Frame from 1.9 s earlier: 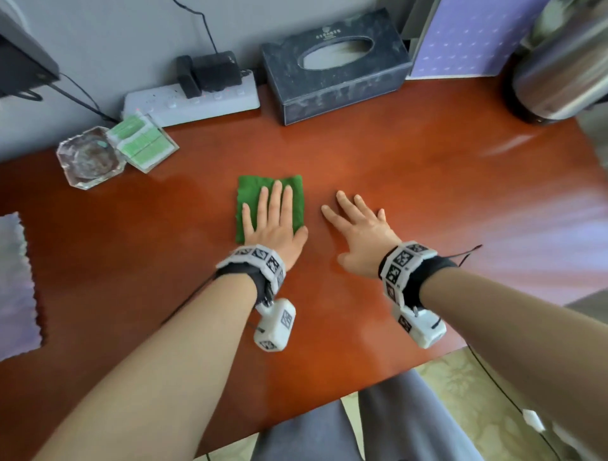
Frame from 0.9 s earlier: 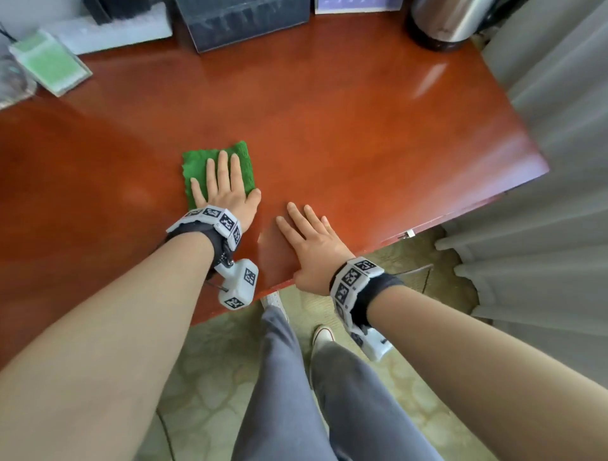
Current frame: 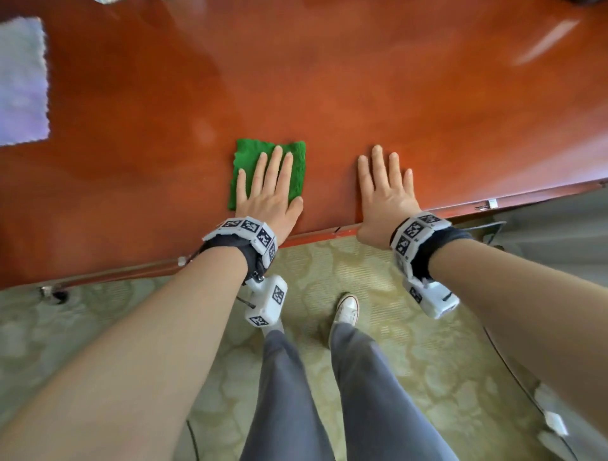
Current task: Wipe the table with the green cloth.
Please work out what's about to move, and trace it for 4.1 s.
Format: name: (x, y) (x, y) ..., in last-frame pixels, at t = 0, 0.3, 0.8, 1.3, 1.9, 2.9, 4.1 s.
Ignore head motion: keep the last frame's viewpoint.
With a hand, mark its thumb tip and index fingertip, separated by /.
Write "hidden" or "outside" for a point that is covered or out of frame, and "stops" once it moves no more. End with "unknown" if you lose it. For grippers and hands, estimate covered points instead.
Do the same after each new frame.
green cloth: (269, 175) (183, 185) (260, 190) (107, 206) (164, 202) (125, 182) (168, 207)
left hand: (297, 195)/(287, 153) (215, 201)/(197, 161) (283, 222)/(279, 179) (144, 216)/(120, 178) (200, 222)/(177, 182) (161, 198)/(136, 160) (195, 230)/(187, 190)
right hand: (356, 228)/(366, 158) (354, 225)/(365, 158) (324, 215)/(353, 163) (300, 231)/(320, 175) (214, 186)/(222, 146) (195, 195)/(222, 147) (248, 193)/(232, 155)

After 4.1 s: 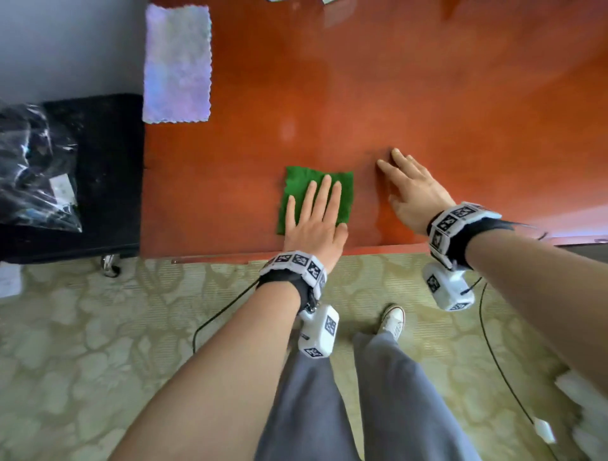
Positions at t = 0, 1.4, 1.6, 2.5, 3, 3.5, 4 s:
green cloth: (316, 201) (408, 215) (430, 190) (402, 184) (398, 142) (402, 109) (389, 114)
left hand: (340, 226)/(336, 187) (334, 217)/(318, 185) (331, 219)/(319, 185) (332, 220)/(321, 184) (315, 167)/(309, 142) (325, 148)/(310, 119) (330, 160)/(311, 127)
right hand: (393, 197)/(381, 159) (385, 231)/(398, 191) (405, 204)/(423, 167) (373, 198)/(393, 160) (375, 161)/(385, 116) (378, 128)/(389, 86) (366, 132)/(374, 89)

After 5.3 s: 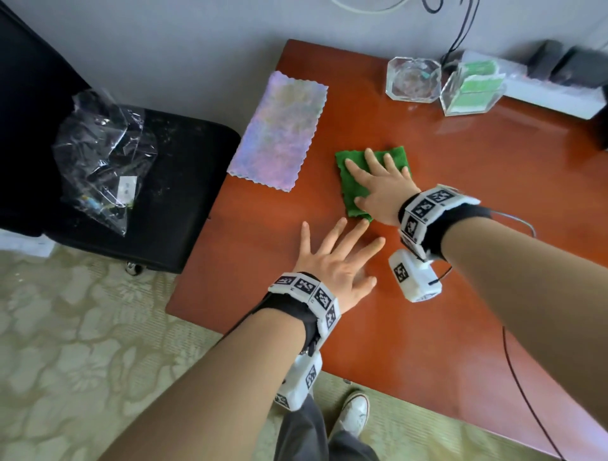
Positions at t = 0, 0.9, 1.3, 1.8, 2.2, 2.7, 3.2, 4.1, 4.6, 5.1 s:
green cloth: (374, 181) (386, 183) (467, 195) (459, 229) (469, 217) (516, 173) (517, 166) (531, 152) (503, 128) (464, 142)
clear tea bag box: (472, 88) (472, 88) (472, 88) (472, 88) (472, 88) (472, 88) (472, 88) (479, 88) (463, 61) (484, 61)
left hand: (373, 274)/(383, 235) (378, 279)/(384, 236) (375, 277)/(383, 237) (377, 298)/(381, 254) (407, 213)/(413, 176) (430, 218)/(412, 183) (426, 211)/(410, 188) (475, 103)/(468, 74) (463, 74)/(451, 50) (485, 73)/(469, 50)
right hand: (358, 195)/(348, 158) (374, 199)/(362, 162) (443, 206)/(446, 166) (436, 240)/(440, 196) (449, 228)/(454, 185) (491, 179)/(499, 143) (492, 172)/(500, 135) (507, 156)/(520, 121) (475, 134)/(491, 100) (443, 157)/(445, 117)

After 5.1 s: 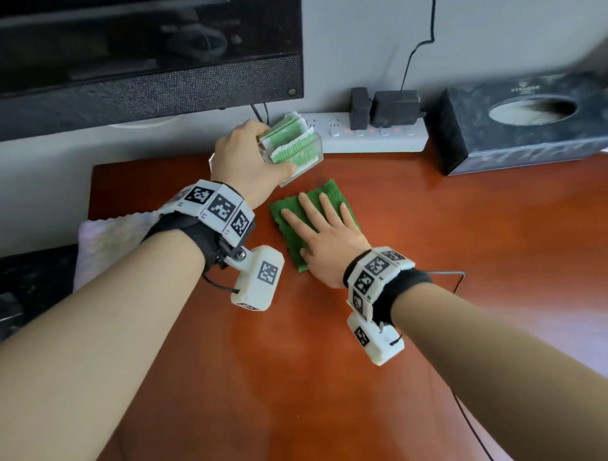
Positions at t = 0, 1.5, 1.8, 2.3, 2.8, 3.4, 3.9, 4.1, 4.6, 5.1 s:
green cloth: (314, 224) (297, 242) (277, 225) (249, 183) (259, 204) (268, 201) (271, 192) (271, 188) (273, 192) (274, 182)
clear tea bag box: (291, 148) (315, 167) stops
glass ashtray: (213, 163) (245, 170) (211, 167) (155, 181) (176, 182) (191, 175) (196, 170) (196, 171) (194, 168) (197, 173)
left hand: (295, 164)/(272, 140) (255, 202)/(231, 141) (225, 200)/(193, 145) (172, 214)/(141, 157) (192, 217)/(164, 157) (206, 210)/(181, 148) (212, 203)/(186, 144) (211, 204)/(187, 144) (209, 202)/(183, 141) (211, 205)/(186, 146)
right hand: (301, 246)/(285, 206) (278, 263)/(282, 216) (254, 245)/(264, 200) (228, 203)/(234, 160) (238, 223)/(243, 180) (248, 223)/(264, 180) (250, 212)/(276, 167) (239, 205)/(277, 163) (246, 211)/(277, 166) (242, 197)/(285, 159)

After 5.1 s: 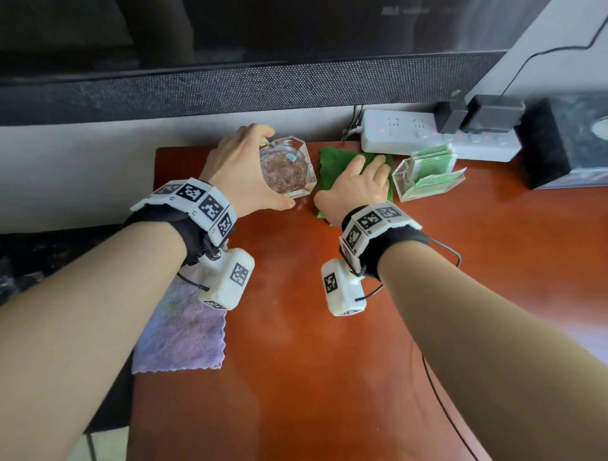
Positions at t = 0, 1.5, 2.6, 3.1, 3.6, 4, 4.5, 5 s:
green cloth: (353, 183) (338, 178) (380, 188) (385, 218) (394, 221) (364, 260) (284, 225) (264, 200)
glass ashtray: (287, 168) (279, 173) (298, 172) (327, 172) (346, 169) (341, 169) stops
left hand: (296, 203)/(270, 137) (288, 209)/(264, 142) (306, 207)/(283, 141) (333, 207)/(315, 140) (353, 204)/(336, 142) (326, 189)/(300, 134) (219, 275)/(196, 238) (226, 280)/(196, 241)
right hand: (319, 195)/(365, 158) (310, 180)/(337, 148) (356, 199)/(393, 159) (367, 242)/(390, 189) (371, 246)/(390, 192) (344, 299)/(346, 234) (264, 255)/(267, 204) (243, 218)/(248, 174)

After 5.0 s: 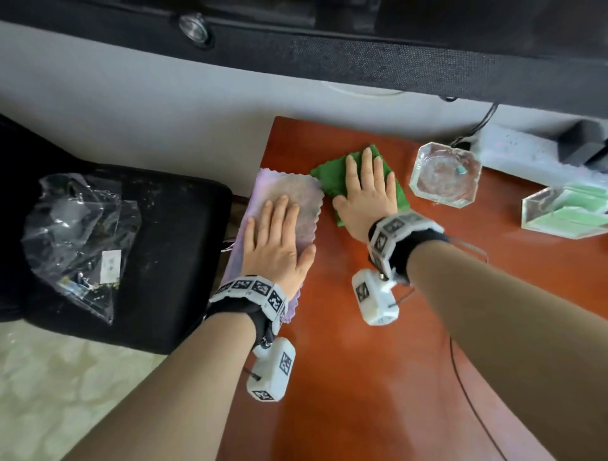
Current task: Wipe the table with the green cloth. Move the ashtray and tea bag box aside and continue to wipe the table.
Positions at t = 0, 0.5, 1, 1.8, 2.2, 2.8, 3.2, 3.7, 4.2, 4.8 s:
green cloth: (360, 185) (368, 222) (310, 151) (325, 167) (286, 212) (304, 232) (250, 294) (233, 427) (319, 249) (326, 170)
purple pastel cloth: (273, 240) (273, 240) (273, 240) (272, 240) (215, 259) (138, 305) (134, 315) (158, 296) (187, 230) (193, 210)
left hand: (309, 247)/(290, 206) (309, 245)/(290, 205) (309, 246)/(292, 206) (239, 203)/(237, 198) (159, 224)/(152, 219) (73, 293)/(63, 283) (79, 310)/(72, 297) (109, 279)/(108, 263) (149, 210)/(143, 202) (156, 187)/(149, 181)
right hand: (337, 197)/(352, 158) (345, 233)/(364, 193) (293, 158)/(299, 126) (314, 175)/(310, 140) (266, 235)/(264, 196) (283, 250)/(277, 212) (228, 320)/(227, 275) (204, 460)/(213, 395) (293, 259)/(309, 215) (299, 223)/(320, 171)

